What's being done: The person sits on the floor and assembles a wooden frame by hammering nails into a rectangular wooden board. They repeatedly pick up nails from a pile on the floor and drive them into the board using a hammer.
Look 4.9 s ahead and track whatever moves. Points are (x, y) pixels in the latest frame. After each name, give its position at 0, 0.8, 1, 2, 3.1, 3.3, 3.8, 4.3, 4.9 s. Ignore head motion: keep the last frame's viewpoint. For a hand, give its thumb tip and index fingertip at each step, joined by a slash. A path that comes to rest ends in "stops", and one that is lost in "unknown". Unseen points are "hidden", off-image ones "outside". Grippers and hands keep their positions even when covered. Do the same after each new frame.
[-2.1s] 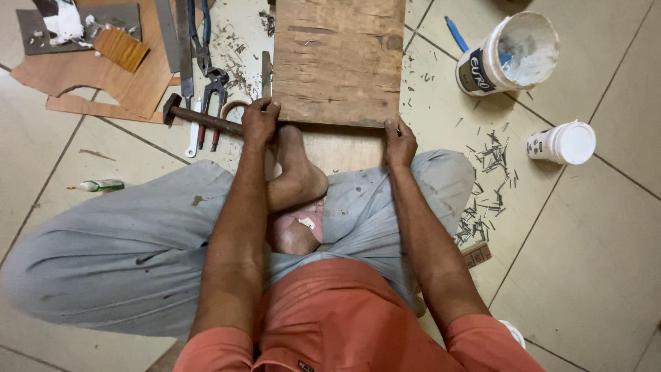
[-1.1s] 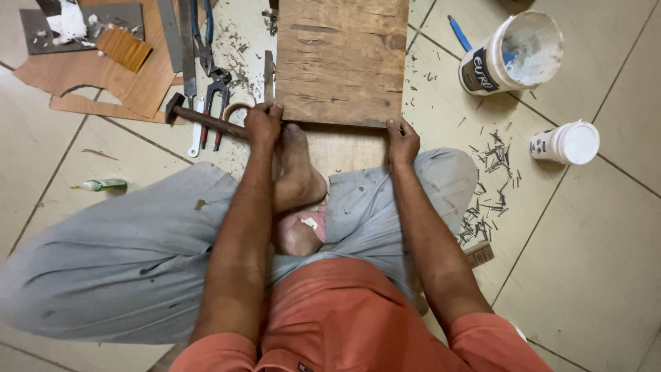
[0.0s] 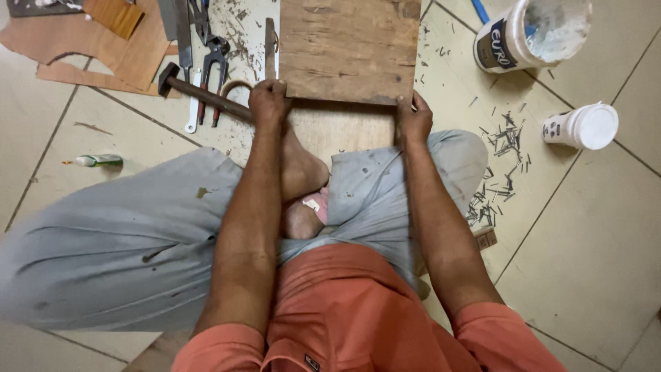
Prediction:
rectangular wooden board: (349, 46) (349, 28) (346, 24) (337, 7) (338, 6) (339, 6) (339, 8) (338, 27) (340, 33)
left hand: (285, 75)/(282, 76) (304, 92)/(294, 80) (295, 85)/(288, 81) (275, 85)/(268, 86) (294, 77)/(292, 77) (295, 77)/(292, 78) (294, 75)/(291, 78) (294, 82)/(286, 76) (273, 98)/(280, 96)
right hand: (400, 93)/(408, 84) (398, 89)/(408, 77) (396, 87)/(406, 74) (392, 82)/(396, 72) (395, 85)/(399, 75) (395, 84)/(398, 75) (394, 84)/(396, 76) (400, 79)/(388, 87) (412, 81)/(394, 92)

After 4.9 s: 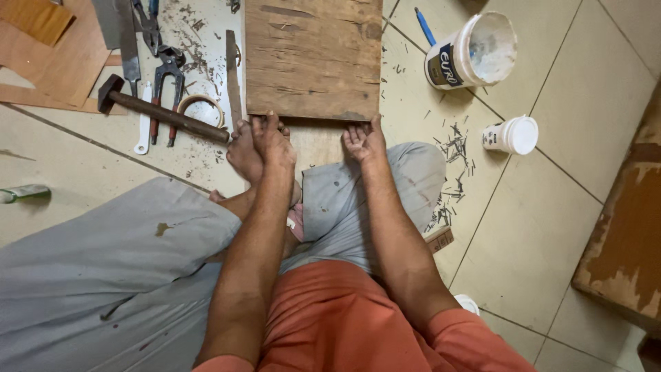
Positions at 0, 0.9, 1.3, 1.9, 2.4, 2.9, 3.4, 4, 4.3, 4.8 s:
rectangular wooden board: (313, 54) (315, 56) (311, 44) (311, 36) (312, 38) (317, 40) (318, 43) (323, 57) (322, 40) (311, 14)
left hand: (247, 117)/(252, 115) (244, 119)/(265, 119) (268, 105)/(260, 101) (263, 107)/(256, 108) (263, 109)/(262, 114) (266, 108)/(264, 113) (269, 107)/(267, 111) (252, 113)/(270, 106) (265, 102)/(265, 98) (272, 95)/(261, 93)
right hand: (381, 102)/(362, 110) (382, 110)/(361, 110) (373, 112)/(377, 112) (366, 112)/(377, 97) (371, 112)/(382, 106) (358, 113)/(363, 117) (361, 109)/(364, 113) (359, 105)/(360, 112) (359, 103)/(356, 113) (360, 96)/(354, 104)

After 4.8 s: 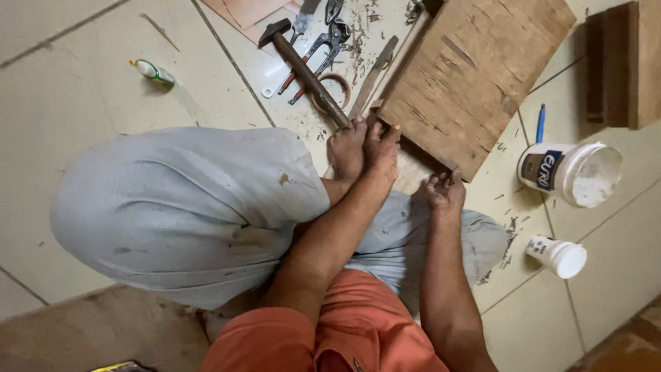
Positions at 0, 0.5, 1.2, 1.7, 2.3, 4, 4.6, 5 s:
rectangular wooden board: (475, 74) (475, 67) (476, 66) (478, 81) (481, 77) (448, 98) (472, 98) (472, 98)
left hand: (402, 120)/(390, 112) (400, 118)/(393, 109) (401, 120)/(390, 113) (404, 125)/(395, 115) (387, 114)/(388, 101) (374, 112)/(368, 101) (351, 113)/(352, 105) (357, 113)/(357, 110)
right hand: (465, 160)/(455, 163) (464, 158)/(454, 157) (446, 145)/(483, 141) (422, 128)/(424, 109) (417, 129)/(425, 110) (397, 141)/(404, 126) (485, 293)/(485, 290) (475, 281)/(478, 280)

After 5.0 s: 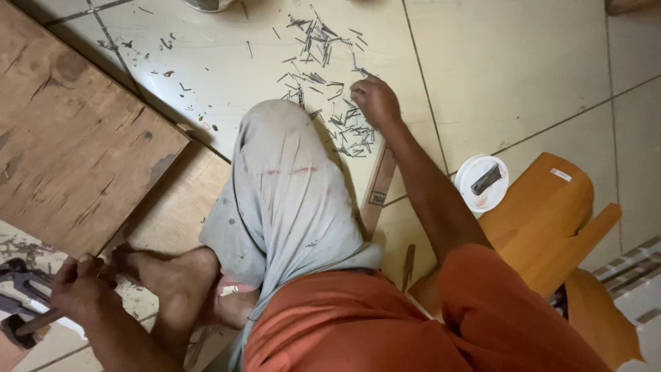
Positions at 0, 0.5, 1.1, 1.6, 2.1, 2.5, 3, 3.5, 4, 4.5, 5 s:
hammer with wooden handle: (39, 322) (39, 322) (39, 322) (39, 322) (39, 322) (39, 322) (39, 322) (39, 322) (39, 322) (31, 311) (8, 323)
small metal nail: hidden (303, 74) hidden hidden (34, 230) (45, 231) (52, 225) (47, 232) (43, 238) (45, 243) (50, 238)
left hand: (88, 257)/(86, 253) (91, 253)/(85, 249) (94, 235)/(84, 236) (83, 234)/(74, 230) (71, 233)/(53, 234) (75, 233)/(55, 235) (78, 231)/(60, 232) (84, 226)/(68, 227) (82, 229)/(71, 227) (37, 283)/(26, 295) (41, 315)/(12, 336)
right hand: (351, 95)/(352, 89) (302, 74)/(304, 73) (312, 46)/(307, 47) (133, 168)/(126, 161) (54, 207)/(44, 206) (61, 205)/(54, 204) (70, 199)/(66, 201) (67, 206)/(61, 208) (67, 214)/(58, 215) (68, 223)/(62, 221) (75, 224)/(40, 218)

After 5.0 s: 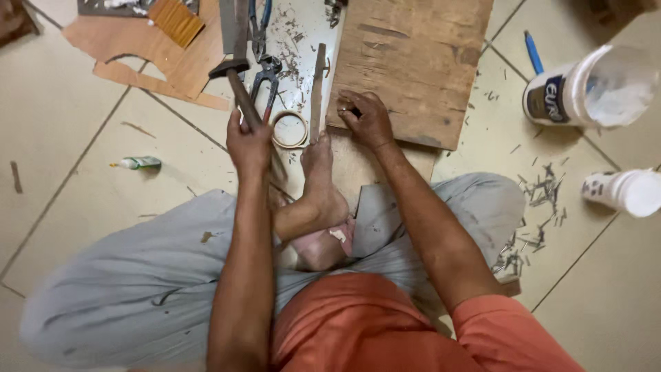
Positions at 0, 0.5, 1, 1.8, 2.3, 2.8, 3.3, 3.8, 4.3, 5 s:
hammer with wooden handle: (244, 101) (316, 149) (323, 149) (310, 150) (307, 150) (306, 138) (155, 223) (152, 268) (153, 277) (270, 113)
left hand: (269, 125)/(234, 109) (329, 181)/(325, 170) (331, 177)/(320, 156) (323, 172)/(320, 165) (318, 173)/(317, 171) (316, 183)/(305, 162) (280, 184)/(287, 178) (285, 196)/(288, 190) (295, 198)/(280, 193) (286, 177)/(278, 181)
right hand: (341, 112)/(342, 90) (338, 118)/(339, 87) (335, 119)/(336, 86) (345, 112)/(341, 87) (353, 102)/(351, 85) stops

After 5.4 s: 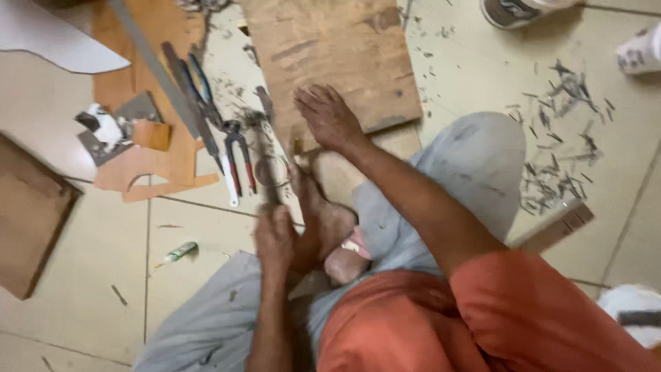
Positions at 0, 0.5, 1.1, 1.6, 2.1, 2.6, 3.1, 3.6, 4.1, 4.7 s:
hammer with wooden handle: (266, 176) (230, 170) (264, 187) (312, 206) (350, 220) (367, 220) stops
small metal nail: hidden hidden hidden hidden hidden hidden (381, 182) (323, 157) (325, 153) (331, 165)
left hand: (282, 217)/(280, 220) (272, 224)/(265, 218) (281, 224)/(285, 231) (319, 246)/(322, 250) (357, 254)/(348, 248) (367, 242)/(357, 233) (379, 189)/(377, 183) (325, 152)/(329, 153) (313, 147)/(315, 145) (328, 154)/(324, 151)
right hand: (310, 117)/(299, 101) (306, 126)/(296, 99) (311, 120)/(299, 104) (425, 164)/(422, 156) (558, 168)/(562, 160) (577, 141)/(577, 137) (383, 176)/(381, 168) (381, 166)/(380, 151) (380, 169)/(378, 156) (387, 170)/(385, 157)

